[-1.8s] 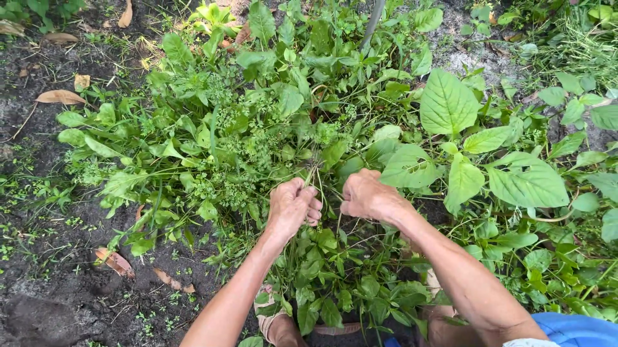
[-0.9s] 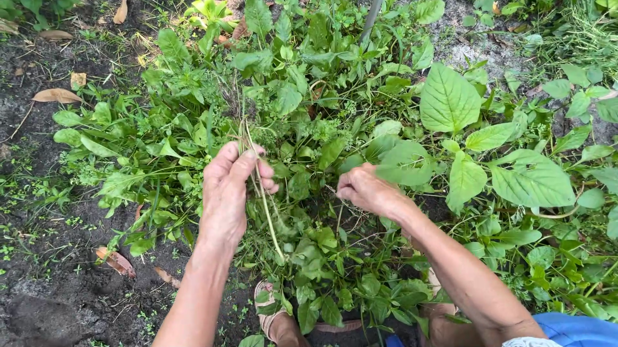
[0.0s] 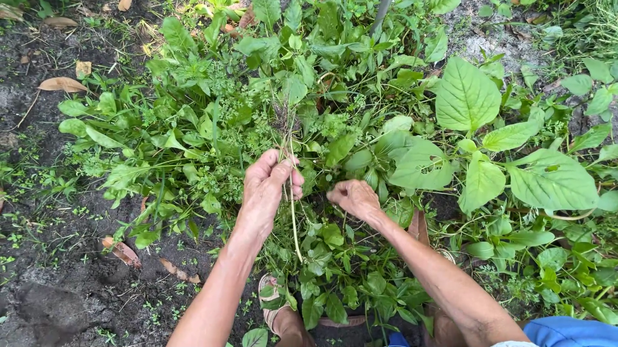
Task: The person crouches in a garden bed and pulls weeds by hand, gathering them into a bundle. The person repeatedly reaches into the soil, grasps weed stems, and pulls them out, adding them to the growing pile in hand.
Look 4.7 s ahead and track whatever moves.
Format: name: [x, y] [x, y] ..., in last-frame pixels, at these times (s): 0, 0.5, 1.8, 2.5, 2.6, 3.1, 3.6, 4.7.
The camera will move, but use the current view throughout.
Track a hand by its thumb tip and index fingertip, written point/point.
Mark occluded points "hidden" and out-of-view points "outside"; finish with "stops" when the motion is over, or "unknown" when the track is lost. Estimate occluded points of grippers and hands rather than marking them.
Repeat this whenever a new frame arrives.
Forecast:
bundle of pale-stemmed weeds with roots: [289, 164] [300, 170] [302, 174] [258, 164] [256, 162] [267, 166] [272, 170] [283, 174]
left hand: [285, 161]/[298, 162] [299, 169]/[310, 170] [302, 170]/[310, 171] [260, 155]/[273, 158] [255, 153]/[269, 156] [267, 160]/[280, 163] [272, 160]/[285, 163] [282, 166]/[293, 171]
right hand: [337, 192]/[334, 202] [330, 205]/[332, 206] [324, 180]/[323, 178] [338, 201]/[329, 205] [339, 209]/[327, 211] [356, 198]/[356, 199] [356, 179]/[347, 170] [374, 204]/[375, 204]

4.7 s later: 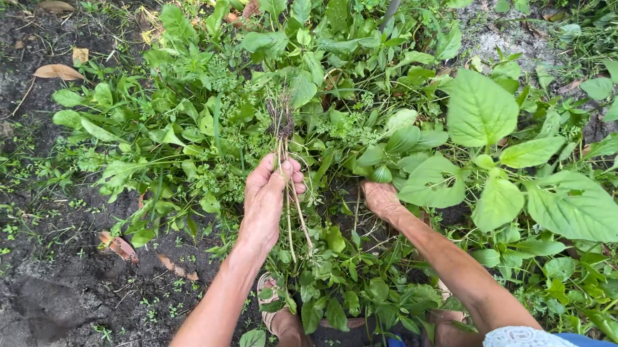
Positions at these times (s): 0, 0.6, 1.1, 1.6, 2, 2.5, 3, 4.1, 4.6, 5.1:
bundle of pale-stemmed weeds with roots: [285, 170] [289, 169] [294, 175] [279, 170] [211, 153] [46, 192] [0, 289] [93, 232] [249, 250] hidden
left hand: [285, 161]/[296, 166] [289, 161]/[302, 164] [296, 167]/[306, 170] [272, 158]/[282, 158] [197, 136]/[215, 132] [22, 179]/[41, 184] outside [89, 221]/[101, 218] [243, 264]/[245, 258] [95, 251]/[89, 242]
right hand: [377, 199]/[378, 199] [371, 210]/[372, 211] [330, 171]/[333, 180] [288, 169]/[289, 176] [311, 192]/[297, 179] [351, 201]/[355, 213] [336, 204]/[342, 212] [340, 244]/[305, 235] [370, 252]/[345, 238] [364, 266]/[331, 252]

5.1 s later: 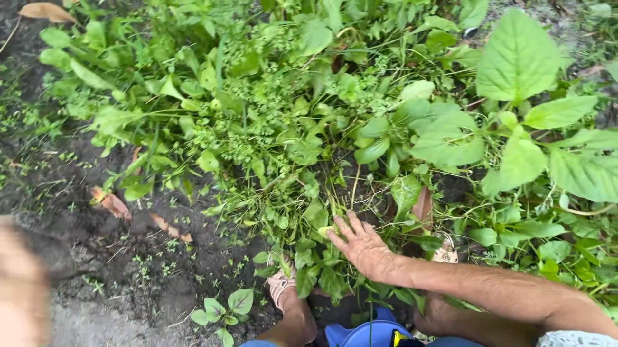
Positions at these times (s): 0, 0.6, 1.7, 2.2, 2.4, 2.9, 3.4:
left hand: [88, 208]/[81, 199] [317, 261]/[321, 227] [262, 208]/[279, 196] [256, 196]/[262, 184] [271, 188]/[264, 180] [316, 232]/[315, 213] [328, 214]/[334, 188]
right hand: [359, 248]/[327, 232] [366, 212]/[363, 217] [324, 186]/[320, 184] [326, 185]/[320, 187] [322, 192]/[307, 179] [327, 186]/[313, 174] [331, 151]/[328, 121]

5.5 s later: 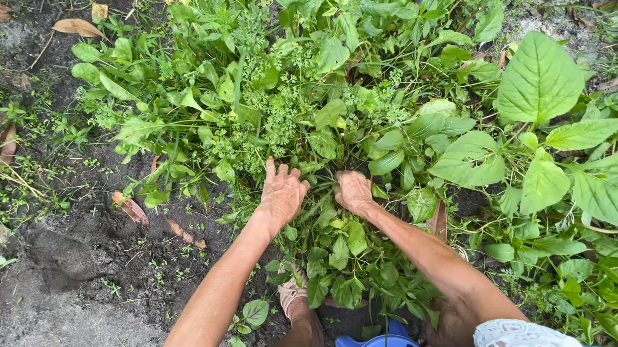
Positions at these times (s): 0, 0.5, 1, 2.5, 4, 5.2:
bunch of long-bladed grass weeds: [330, 175] [335, 192] [321, 166] [274, 120] [310, 148] [276, 131]
left hand: [294, 198]/[304, 189] [297, 197]/[308, 187] [304, 186]/[316, 178] [294, 131]/[297, 133] [316, 165]/[319, 167] [287, 148]/[287, 148]
right hand: [340, 192]/[341, 191] [350, 203]/[350, 203] [341, 183]/[342, 183] [353, 196]/[333, 188] [336, 170]/[338, 174] [347, 189]/[337, 188]

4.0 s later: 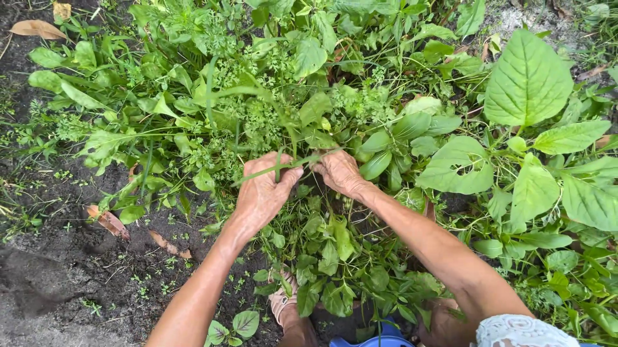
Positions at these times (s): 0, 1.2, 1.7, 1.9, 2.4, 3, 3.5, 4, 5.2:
bunch of long-bladed grass weeds: [288, 149] [251, 134] [276, 147] [281, 149] [285, 152] [205, 192] [207, 233] [258, 170] [280, 117]
left hand: [295, 168]/[298, 169] [263, 151]/[263, 151] [281, 163]/[279, 164] [285, 164]/[283, 163] [292, 169]/[290, 164] [216, 216]/[217, 210] [214, 246]/[216, 242] [262, 192]/[262, 197] [279, 127]/[279, 118]
right hand: [320, 169]/[322, 173] [330, 188]/[319, 187] [315, 181]/[312, 184] [322, 166]/[318, 170] [298, 147]/[300, 146] [319, 174]/[311, 172] [318, 202]/[318, 203] [318, 157]/[309, 150] [311, 193]/[302, 185]

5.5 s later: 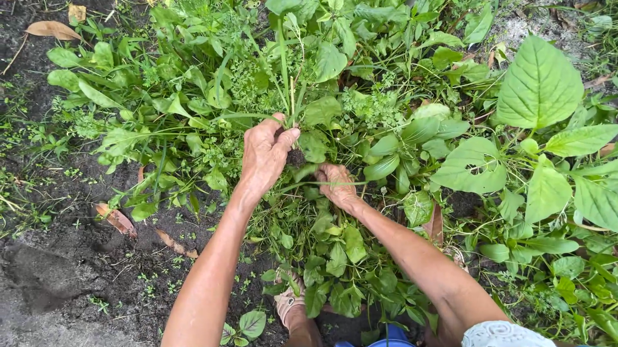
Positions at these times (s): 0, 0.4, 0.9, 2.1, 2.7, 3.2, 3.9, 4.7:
bunch of long-bladed grass weeds: [292, 118] [292, 119] [294, 123] [293, 131] [248, 102] [280, 117] [293, 132] [290, 135]
left hand: [290, 128]/[290, 123] [292, 130]/[292, 126] [295, 134]/[297, 131] [295, 148]/[293, 137] [250, 108]/[252, 101] [282, 130]/[284, 124] [294, 146]/[293, 141] [292, 150]/[289, 148]
right hand: [316, 181]/[314, 173] [319, 179]/[317, 181] [316, 198]/[316, 187] [298, 142]/[299, 135] [319, 182]/[311, 173] [306, 172]/[303, 170] [308, 183]/[310, 186] [312, 189]/[297, 180]

